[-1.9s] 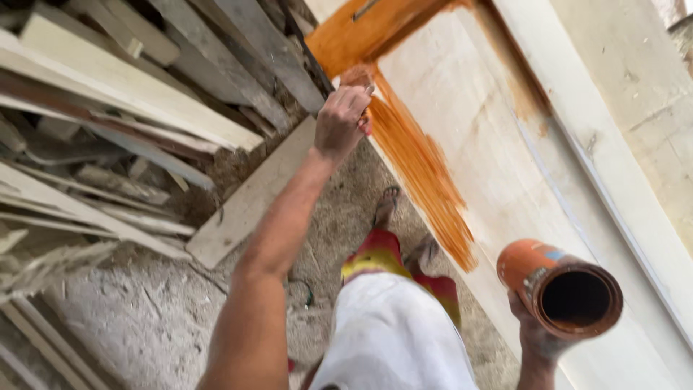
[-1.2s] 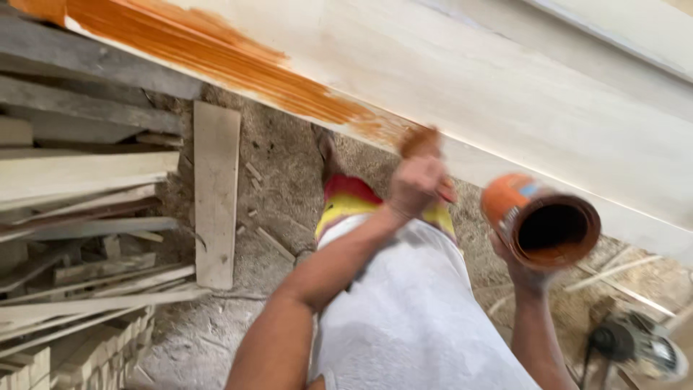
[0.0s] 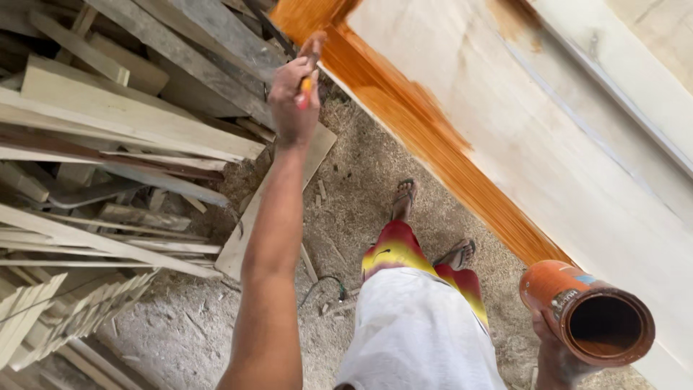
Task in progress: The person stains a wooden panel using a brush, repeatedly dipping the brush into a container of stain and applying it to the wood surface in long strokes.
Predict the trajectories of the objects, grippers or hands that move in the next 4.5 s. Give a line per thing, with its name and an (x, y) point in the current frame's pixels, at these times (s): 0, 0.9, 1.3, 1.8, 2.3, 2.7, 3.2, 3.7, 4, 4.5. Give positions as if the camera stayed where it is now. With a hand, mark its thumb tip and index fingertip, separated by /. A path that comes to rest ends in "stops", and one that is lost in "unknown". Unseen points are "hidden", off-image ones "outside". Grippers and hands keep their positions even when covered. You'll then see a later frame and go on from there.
paintbrush with orange and red handle: (310, 69) (352, 95) (380, 101) (561, 259) (467, 101) (501, 151) (448, 91) (661, 313) (572, 215) (481, 194)
orange can of wood stain: (585, 311) (581, 305) (578, 304) outside outside (635, 366) outside outside outside outside
left hand: (317, 71)/(315, 73) (338, 70)/(335, 82) (376, 76)/(369, 88) (574, 253)/(572, 254) (481, 133)/(477, 115) (509, 159)/(500, 144) (458, 89)/(461, 85) (659, 317)/(672, 294) (573, 228)/(598, 211) (509, 196)/(498, 200)
right hand: (542, 299)/(638, 318) (524, 288)/(604, 286) (526, 305)/(619, 315) (546, 381)/outside outside (605, 360)/(663, 375) (600, 386)/outside outside outside outside

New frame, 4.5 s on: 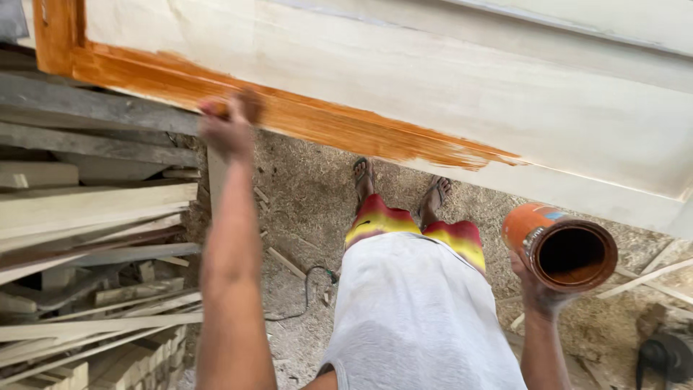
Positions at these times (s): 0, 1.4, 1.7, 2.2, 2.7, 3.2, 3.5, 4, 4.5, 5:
paintbrush with orange and red handle: (232, 108) (56, 83) (73, 69) (264, 110) (180, 105) (210, 118) (490, 183) (688, 305) (682, 314) (682, 299)
orange can of wood stain: (559, 247) (450, 173) (470, 175) (486, 173) (502, 217) (560, 248) (596, 272) (632, 283) (660, 302) (641, 271)
left hand: (257, 97)/(260, 107) (62, 77)/(57, 80) (87, 68)/(91, 74) (247, 107)/(260, 111) (186, 103)/(197, 112) (237, 110)/(240, 120) (489, 184)/(492, 182) outside/(689, 298) (691, 324)/(685, 310) (691, 305)/(683, 294)
right hand: (516, 259)/(592, 248) (427, 173)/(475, 138) (434, 174)/(484, 140) (444, 193)/(498, 166) (467, 230)/(531, 217) (513, 257)/(597, 251) (547, 270)/(630, 268) (586, 274)/(685, 295) (616, 288)/outside (597, 264)/outside

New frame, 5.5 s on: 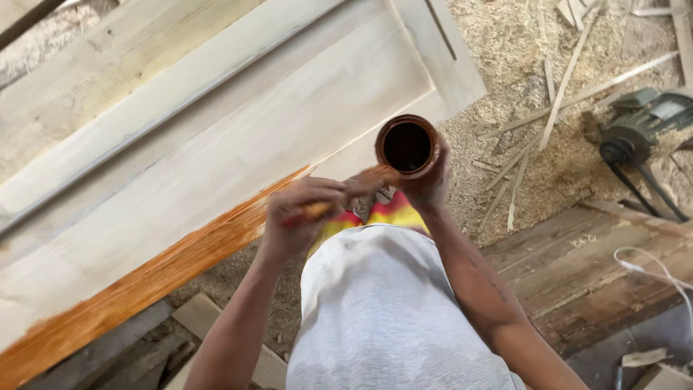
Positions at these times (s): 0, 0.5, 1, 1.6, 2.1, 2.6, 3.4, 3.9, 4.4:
paintbrush with orange and red handle: (338, 198) (250, 190) (395, 96) (399, 83) (396, 82) (397, 66) (393, 68) (395, 87) (359, 123)
orange can of wood stain: (409, 148) (435, 136) (526, 137) (561, 120) (553, 113) (575, 93) (573, 93) (562, 95) (539, 102)
left hand: (340, 206)/(340, 197) (251, 188)/(248, 188) (400, 99)/(391, 95) (406, 83)/(398, 79) (399, 75)/(388, 74) (391, 51)/(387, 60) (396, 58)/(385, 66) (403, 90)/(391, 87) (366, 122)/(365, 123)
right hand: (387, 171)/(436, 132) (407, 161)/(458, 116) (497, 164)/(549, 117) (530, 149)/(581, 103) (522, 145)/(575, 95) (541, 123)/(592, 71) (539, 125)/(591, 74) (531, 131)/(590, 75) (509, 131)/(563, 79)

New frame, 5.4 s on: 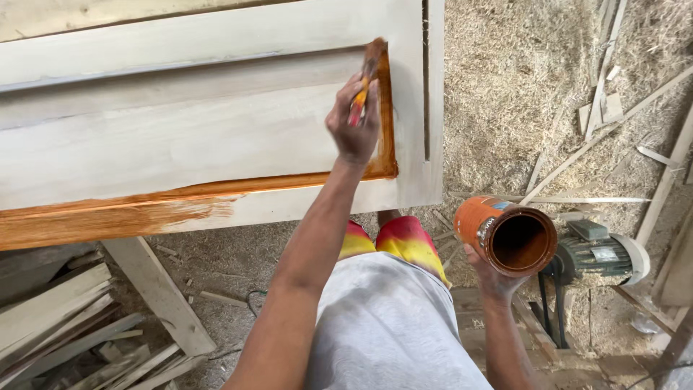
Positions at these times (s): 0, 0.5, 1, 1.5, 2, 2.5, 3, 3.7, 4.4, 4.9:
paintbrush with orange and red handle: (365, 85) (366, 81) (240, 93) (358, 75) (252, 164) (69, 191) (250, 206) (331, 235) (273, 226) (168, 220)
orange can of wood stain: (506, 235) (509, 232) (516, 222) (523, 222) (504, 224) (474, 222) (386, 211) (375, 207) (388, 196) (451, 228)
left hand: (377, 85)/(368, 83) (376, 99)/(373, 93) (251, 99)/(256, 104) (362, 75)/(354, 82) (280, 166)/(274, 163) (106, 184)/(92, 184) (255, 204)/(241, 201) (342, 225)/(323, 235) (265, 227)/(263, 223) (173, 220)/(176, 223)
right hand: (469, 251)/(540, 231) (472, 244)/(542, 218) (476, 235)/(546, 213) (484, 236)/(551, 218) (463, 242)/(535, 220) (435, 238)/(499, 219) (357, 222)/(405, 191) (350, 217)/(404, 188) (360, 211)/(402, 180) (418, 242)/(475, 217)

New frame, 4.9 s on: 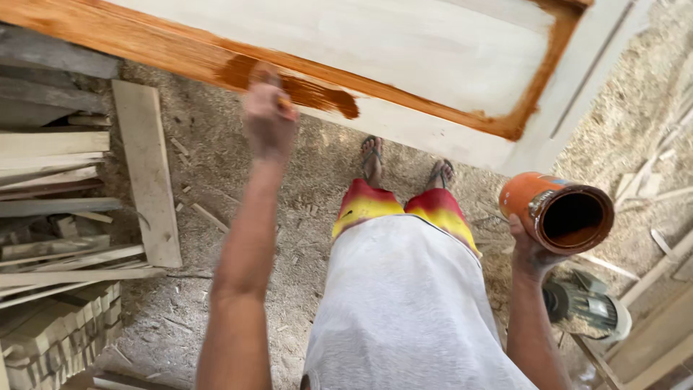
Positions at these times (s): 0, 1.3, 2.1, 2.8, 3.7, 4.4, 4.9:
paintbrush with orange and red handle: (274, 91) (463, 150) (481, 148) (483, 147) (476, 158) (368, 141) (220, 104)
orange can of wood stain: (557, 212) (568, 253) (575, 265) (580, 264) (579, 269) (578, 256) (584, 231)
left hand: (276, 94)/(281, 97) (470, 156)/(470, 157) (487, 143)/(477, 141) (491, 143)/(480, 142) (485, 153)/(479, 152) (370, 136)/(371, 140) (225, 99)/(231, 102)
right hand: (510, 217)/(588, 210) (525, 254)/(591, 255) (530, 269)/(607, 270) (535, 267)/(609, 265) (534, 272)/(603, 267) (525, 258)/(605, 266) (541, 230)/(623, 222)

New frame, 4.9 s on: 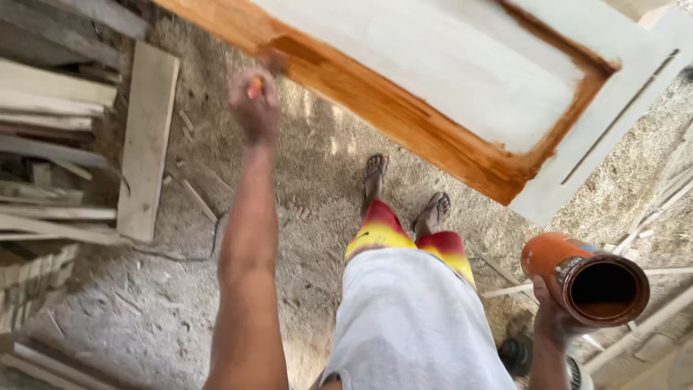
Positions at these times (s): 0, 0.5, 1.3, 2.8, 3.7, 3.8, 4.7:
paintbrush with orange and red handle: (262, 77) (188, 33) (439, 122) outside (520, 174) (506, 169) (195, 2)
orange can of wood stain: (585, 280) (577, 252) (573, 298) (539, 238) (502, 320) (498, 320) (418, 290)
left hand: (269, 73)/(273, 78) (197, 30)/(206, 43) (449, 116)/(433, 126) outside (508, 178)/(517, 182) (497, 175)/(508, 180) outside/(193, 17)
right hand: (541, 271)/(624, 277) (525, 258)/(592, 255) (520, 290)/(610, 309) (499, 243)/(572, 264) (458, 293)/(519, 333) (464, 293)/(524, 334) (390, 262)/(431, 311)

